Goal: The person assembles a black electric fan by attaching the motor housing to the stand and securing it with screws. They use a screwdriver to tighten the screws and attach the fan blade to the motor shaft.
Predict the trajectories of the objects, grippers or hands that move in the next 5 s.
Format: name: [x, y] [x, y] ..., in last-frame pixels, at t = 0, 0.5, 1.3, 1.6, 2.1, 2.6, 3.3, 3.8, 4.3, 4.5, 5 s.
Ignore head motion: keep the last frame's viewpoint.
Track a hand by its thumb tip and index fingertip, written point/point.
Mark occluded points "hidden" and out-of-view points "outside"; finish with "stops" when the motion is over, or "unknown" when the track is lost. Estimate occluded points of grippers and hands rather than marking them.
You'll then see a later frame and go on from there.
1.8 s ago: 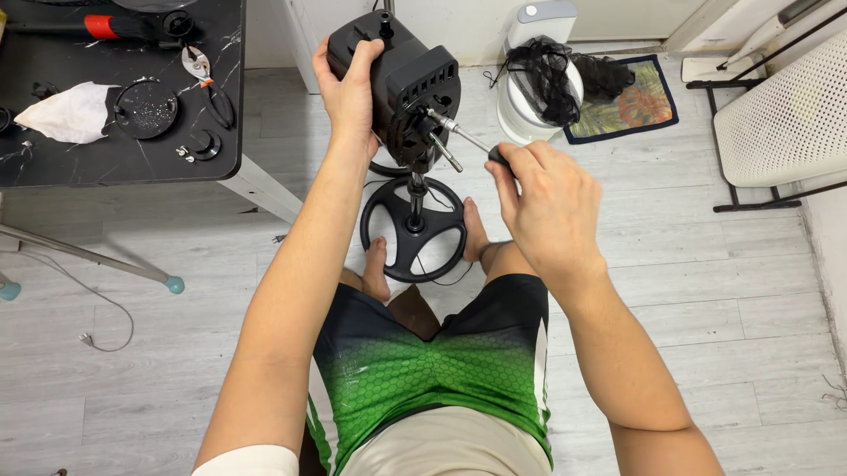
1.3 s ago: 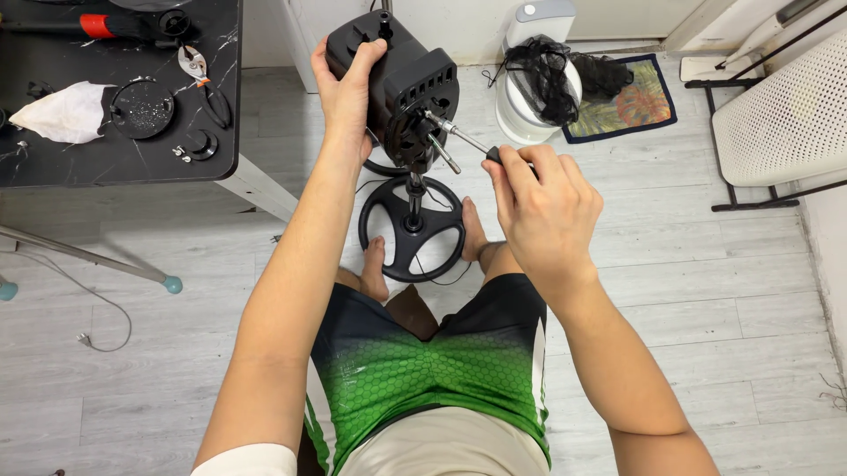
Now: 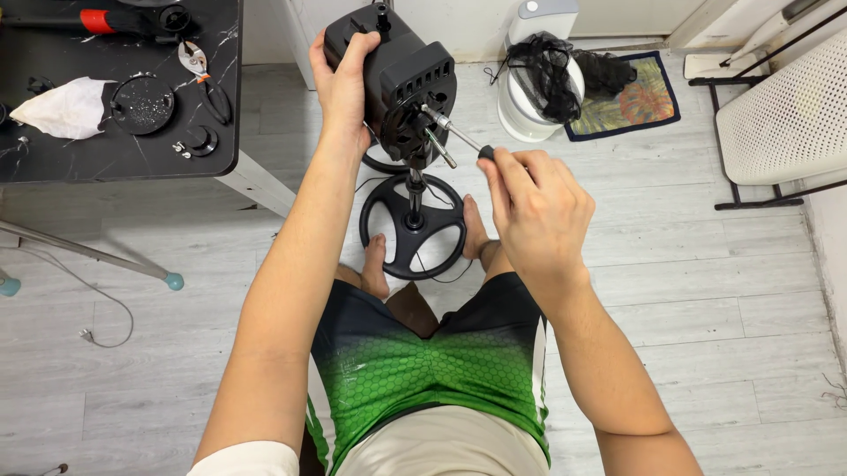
black-handled screwdriver: [479, 148] [480, 144] [478, 151] [470, 158] [467, 160] [468, 161] [447, 145] [316, 125] [218, 141] [214, 141] [228, 139]
left hand: [371, 39]/[332, 25] [371, 38]/[332, 25] [371, 38]/[337, 25] [371, 38]/[337, 27] [370, 37]/[335, 25] [369, 38]/[336, 25] [372, 45]/[336, 28] [314, 91]/[306, 79] [220, 145]/[214, 141] [201, 149]/[184, 148] [193, 153]/[188, 154]
right hand: [483, 165]/[492, 151] [488, 159]/[500, 134] [486, 171]/[492, 163] [479, 183]/[489, 169] [477, 179]/[486, 161] [473, 181]/[486, 164] [459, 162]/[467, 166] [322, 149]/[329, 138] [223, 147]/[240, 171] [216, 150]/[227, 163] [223, 150]/[232, 160]

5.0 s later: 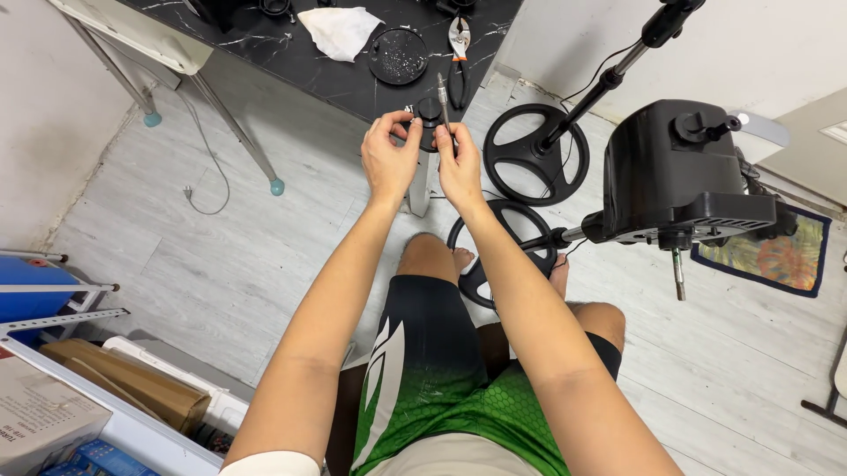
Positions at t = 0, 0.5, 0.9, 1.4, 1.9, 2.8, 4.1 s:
black-handled screwdriver: [447, 122] [471, 158] [543, 209] [614, 285] [674, 336] [675, 330] [659, 308]
small metal screw: hidden [457, 108] [526, 147] [606, 212] [655, 246] hidden hidden
left hand: [417, 121]/[410, 119] [445, 119]/[447, 114] [517, 148]/[531, 145] [598, 208]/[608, 212] [646, 250]/[658, 250] [614, 226]/[599, 223] [699, 148]/[669, 101]
right hand: [439, 130]/[437, 140] [474, 172]/[462, 164] [546, 228]/[535, 205] [622, 311]/[597, 287] [666, 367]/[674, 332] [664, 353]/[676, 327] [657, 329]/[660, 306]

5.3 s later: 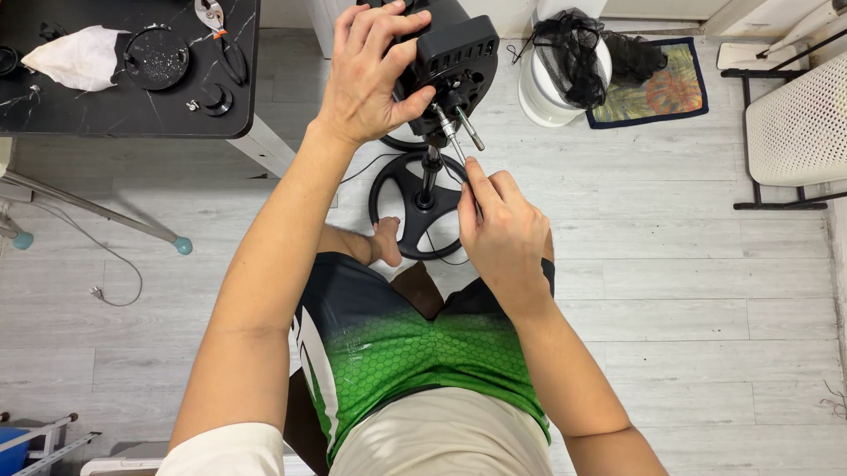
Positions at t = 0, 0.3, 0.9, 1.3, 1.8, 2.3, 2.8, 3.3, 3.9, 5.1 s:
right hand: [466, 186]/[468, 162] [463, 187]/[465, 164] [474, 185]/[477, 163] [472, 184]/[476, 162] [474, 182]/[478, 161] [478, 181]/[479, 166] [475, 179]/[475, 164] [484, 183]/[487, 165] [475, 185]/[477, 167] [476, 186]/[480, 169]

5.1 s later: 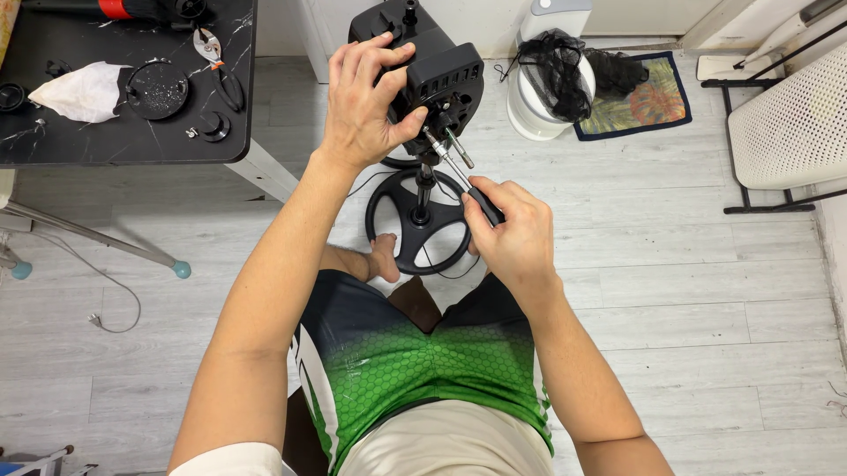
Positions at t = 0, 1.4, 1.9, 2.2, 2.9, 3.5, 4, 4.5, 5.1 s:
left hand: [428, 110]/[411, 73] [431, 109]/[411, 72] [430, 108]/[410, 74] [430, 109]/[412, 72] [426, 109]/[405, 75] [419, 122]/[408, 69] [413, 129]/[414, 69] [413, 131]/[410, 60] [415, 138]/[410, 63]
right hand: [463, 198]/[466, 182] [465, 192]/[476, 180] [466, 192]/[472, 181] [465, 190]/[472, 180] [468, 183]/[469, 188] [464, 185]/[471, 184] [461, 187]/[468, 183] [456, 195]/[465, 179] [461, 182]/[449, 190]

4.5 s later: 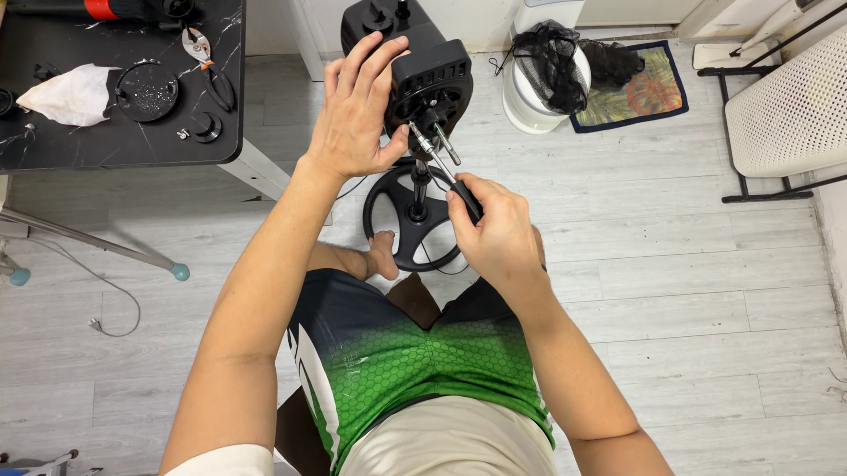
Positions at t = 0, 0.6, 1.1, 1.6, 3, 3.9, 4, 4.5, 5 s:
black fan motor housing on stand: [413, 67] [411, 65] [412, 64] [412, 62] [406, 64] [405, 64] [402, 69] [398, 69] [394, 69]
left hand: [405, 128]/[400, 56] [408, 135]/[400, 59] [409, 132]/[400, 59] [411, 129]/[398, 60] [375, 22]/[346, 1] [364, 21]/[339, 5] [361, 22]/[339, 5] [364, 39]/[343, 9] [361, 42]/[337, 11]
right hand: [449, 192]/[458, 176] [455, 178]/[443, 187] [457, 182]/[461, 182] [456, 183]/[466, 173] [453, 183]/[460, 174] [456, 177]/[460, 177] [453, 182]/[462, 177] [441, 199]/[453, 188] [437, 198]/[443, 189]

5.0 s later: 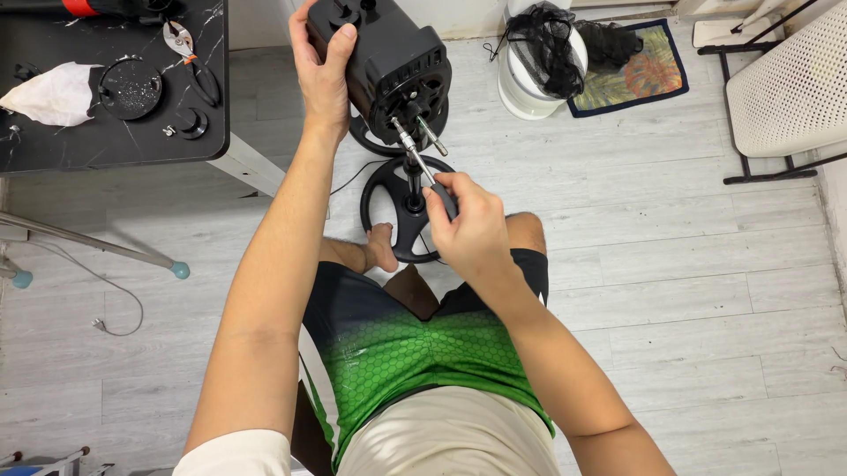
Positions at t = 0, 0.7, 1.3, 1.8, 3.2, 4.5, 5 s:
black-handled screwdriver: [429, 175] [429, 170] [431, 173] [427, 128] [419, 139] [394, 133] [401, 126]
black fan motor housing on stand: [383, 62] [387, 59] [398, 58] [397, 59] [401, 61] [394, 55] [395, 49]
left hand: [347, 35]/[323, 3] [346, 32]/[318, 1] [398, 129]/[337, 26] [396, 130]/[334, 25] [397, 114]/[349, 31] [399, 112]/[347, 24] [399, 113]/[344, 18]
right hand: [428, 192]/[434, 182] [429, 193]/[431, 174] [426, 191]/[429, 167] [402, 141]/[414, 127] [408, 132]/[414, 113] [395, 125]/[403, 110] [402, 113]/[409, 98]

